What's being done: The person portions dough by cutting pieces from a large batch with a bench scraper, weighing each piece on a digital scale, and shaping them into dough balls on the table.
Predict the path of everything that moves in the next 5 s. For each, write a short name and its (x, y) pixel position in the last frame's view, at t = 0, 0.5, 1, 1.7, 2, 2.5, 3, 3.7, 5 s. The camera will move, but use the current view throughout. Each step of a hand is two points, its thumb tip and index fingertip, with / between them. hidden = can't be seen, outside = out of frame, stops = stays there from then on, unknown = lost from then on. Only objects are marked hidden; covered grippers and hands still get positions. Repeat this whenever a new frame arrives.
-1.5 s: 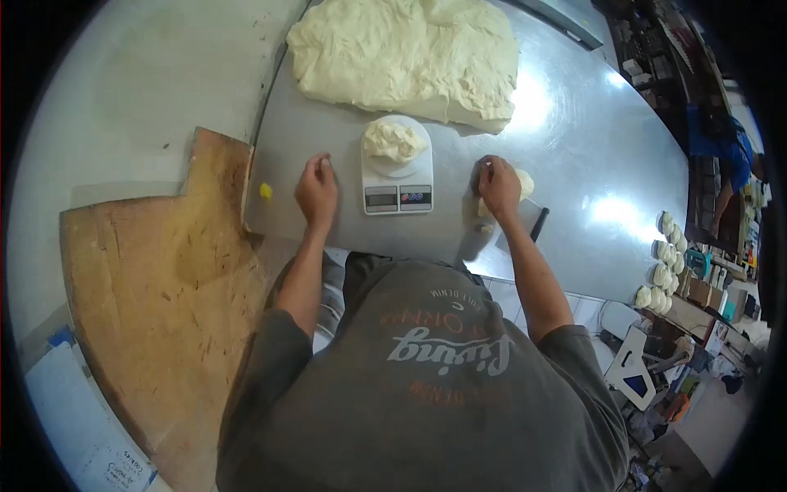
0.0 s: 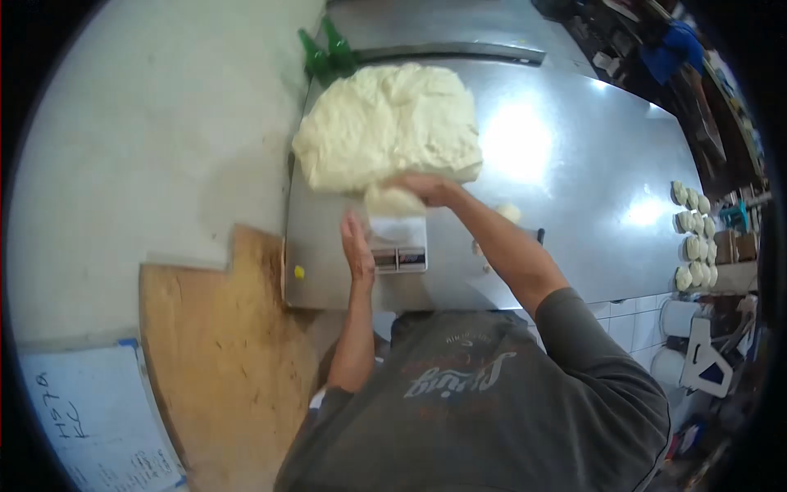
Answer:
round dough portion: (393, 200) (603, 203) (689, 210) (674, 238) (680, 246) stops
lumpy dough portion: (505, 215) (505, 215) (505, 215) (505, 215) (505, 215) (498, 235) (494, 262) (498, 259) (444, 236)
metal bench scraper with black handle: (536, 240) (536, 240) (536, 240) (536, 240) (536, 240) (530, 245) (541, 252) (462, 158) (550, 222)
left hand: (356, 213)/(353, 205) (599, 171)/(585, 143) (691, 184)/(681, 194) (581, 208)/(567, 202) (481, 237)/(473, 222) (510, 223)/(513, 207) (501, 275)/(505, 256) (515, 266)/(503, 239) (455, 241)/(445, 228)
right hand: (379, 179)/(378, 187) (616, 215)/(611, 216) (699, 201)/(684, 185) (672, 236)/(678, 236) (627, 221)/(626, 222) (526, 253)/(532, 250) (540, 252)/(547, 248) (469, 151)/(460, 149) (546, 214)/(549, 214)

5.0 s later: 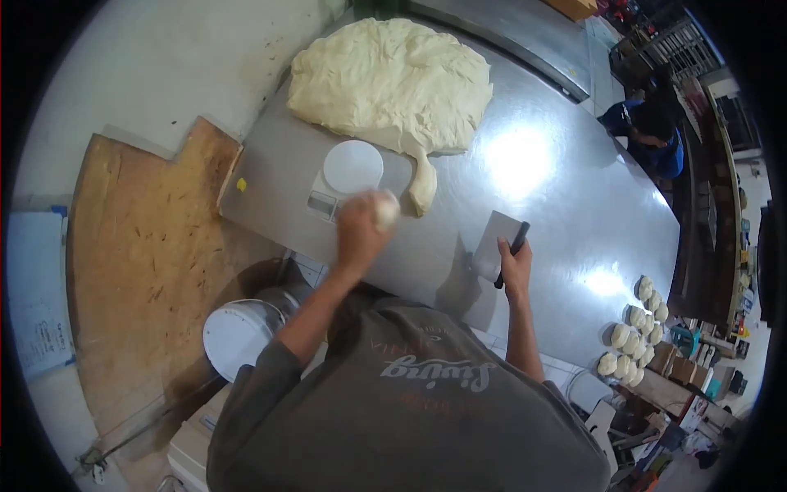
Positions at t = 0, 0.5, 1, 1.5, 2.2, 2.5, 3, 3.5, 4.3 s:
lumpy dough portion: (385, 209) (343, 164) (343, 164) (343, 164) (343, 164) (343, 164) (344, 164) (336, 161) (356, 175)
metal bench scraper with black handle: (500, 246) (415, 180) (461, 239) (472, 270) (465, 276) (467, 280) (456, 262) (459, 231) (459, 231)
left hand: (394, 219)/(389, 201) (395, 209)/(376, 182) (428, 259)/(433, 235) (351, 165)/(332, 137) (302, 217)/(292, 207) (297, 161)/(292, 148) (336, 167)/(330, 134) (348, 165)/(332, 120) (350, 165)/(353, 152)
right hand: (501, 237)/(505, 238) (421, 184)/(428, 174) (464, 245)/(476, 234) (472, 268)/(485, 262) (465, 271)/(472, 263) (464, 271)/(472, 268) (453, 252)/(474, 251) (342, 166)/(337, 158) (422, 52)/(447, 35)

